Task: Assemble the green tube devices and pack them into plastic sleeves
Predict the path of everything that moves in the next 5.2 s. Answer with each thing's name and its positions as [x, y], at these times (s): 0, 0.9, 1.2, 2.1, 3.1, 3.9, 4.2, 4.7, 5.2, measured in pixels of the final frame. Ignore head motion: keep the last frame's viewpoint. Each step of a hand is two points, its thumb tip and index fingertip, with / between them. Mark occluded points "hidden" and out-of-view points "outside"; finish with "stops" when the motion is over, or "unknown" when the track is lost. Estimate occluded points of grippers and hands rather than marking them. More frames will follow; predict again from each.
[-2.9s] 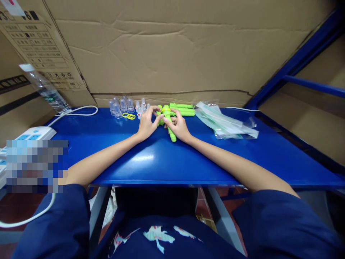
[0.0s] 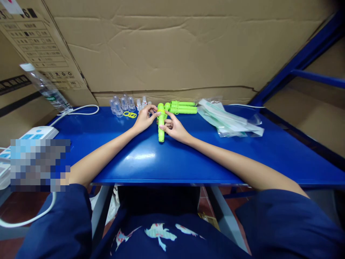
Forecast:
green tube device: [161, 123] [161, 123] [161, 123] [162, 123] [168, 123] stops
left hand: [162, 112]/[157, 111] [162, 112]/[156, 111] [162, 112]/[156, 112] [163, 112]/[160, 111] [164, 112]/[160, 109] [168, 113]/[165, 111] [164, 113]/[164, 110] [163, 114]/[161, 113] [162, 115]/[162, 114]
right hand: [158, 127]/[161, 111] [159, 126]/[161, 109] [159, 126]/[161, 110] [159, 126]/[161, 109] [159, 125]/[166, 110] [161, 123]/[168, 109] [163, 121]/[169, 109] [162, 123]/[170, 113] [161, 121]/[169, 113]

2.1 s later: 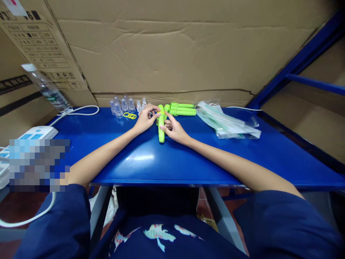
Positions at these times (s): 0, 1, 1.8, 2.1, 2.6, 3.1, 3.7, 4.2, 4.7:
green tube device: [161, 124] [168, 124] stops
right hand: [159, 127]/[160, 110] [159, 126]/[165, 111] [160, 124]/[168, 111] [162, 122]/[169, 110] [161, 124]/[169, 114] [161, 122]/[169, 115] [161, 120]/[160, 122] [160, 125]/[167, 123] [162, 124]/[169, 124]

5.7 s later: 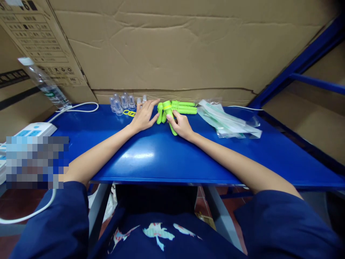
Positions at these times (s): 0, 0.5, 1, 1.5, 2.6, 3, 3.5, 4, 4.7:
green tube device: [170, 118] [172, 115] [167, 113] [164, 110] [165, 113] [165, 111] stops
green tube device: [160, 113] [160, 111] [159, 111] [153, 110] [152, 109] [152, 109] [151, 112] stops
green tube device: [164, 116] [165, 112] [162, 118] [161, 114] [158, 111] stops
left hand: [159, 114]/[159, 101] [164, 122]/[166, 115] [161, 124]/[165, 118] [160, 122]/[159, 118] [160, 121]/[158, 119] [159, 120]/[161, 117] [141, 99]/[137, 95] [136, 115]/[133, 112] [135, 113]/[135, 114]
right hand: [166, 116]/[167, 119] [167, 111]/[169, 110] [162, 121]/[163, 108] [162, 124]/[163, 112] [162, 124]/[161, 118] [163, 124]/[162, 114] [176, 120]/[179, 107] [177, 119]/[178, 115] [176, 119]/[177, 115]

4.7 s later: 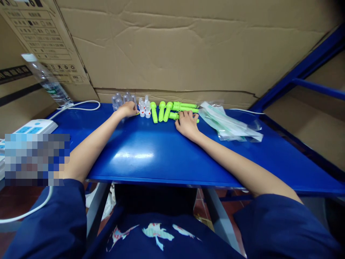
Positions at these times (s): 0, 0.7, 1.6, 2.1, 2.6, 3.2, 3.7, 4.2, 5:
green tube device: [184, 117] [180, 118] [179, 118] [178, 119] [172, 121] [172, 121] [175, 123] stops
yellow ring: [137, 112] [141, 96] [136, 107] [148, 90] [159, 105] [162, 109] [165, 110] [167, 109] [168, 109]
left hand: [136, 113]/[136, 114] [138, 91]/[139, 93] [134, 99]/[134, 101] [147, 91]/[147, 94] [158, 107]/[158, 108] [164, 117]/[160, 112] [167, 117]/[164, 113] [168, 114]/[165, 112] [167, 111]/[166, 111]
right hand: [178, 120]/[179, 116] [175, 119]/[175, 117] [174, 118]/[173, 117] [174, 118]/[173, 115] [166, 120]/[166, 112] [166, 121]/[166, 110] [164, 122]/[165, 110] [164, 121]/[167, 110] [165, 120]/[171, 113]

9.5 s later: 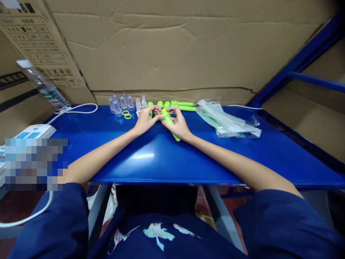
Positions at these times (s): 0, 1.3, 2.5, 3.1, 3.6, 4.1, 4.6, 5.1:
right hand: [160, 121]/[166, 112] [162, 119]/[169, 110] [161, 120]/[168, 112] [166, 115]/[170, 109] [167, 116]/[169, 112] [167, 116]/[170, 113] [168, 115]/[171, 111] [159, 122]/[169, 111]

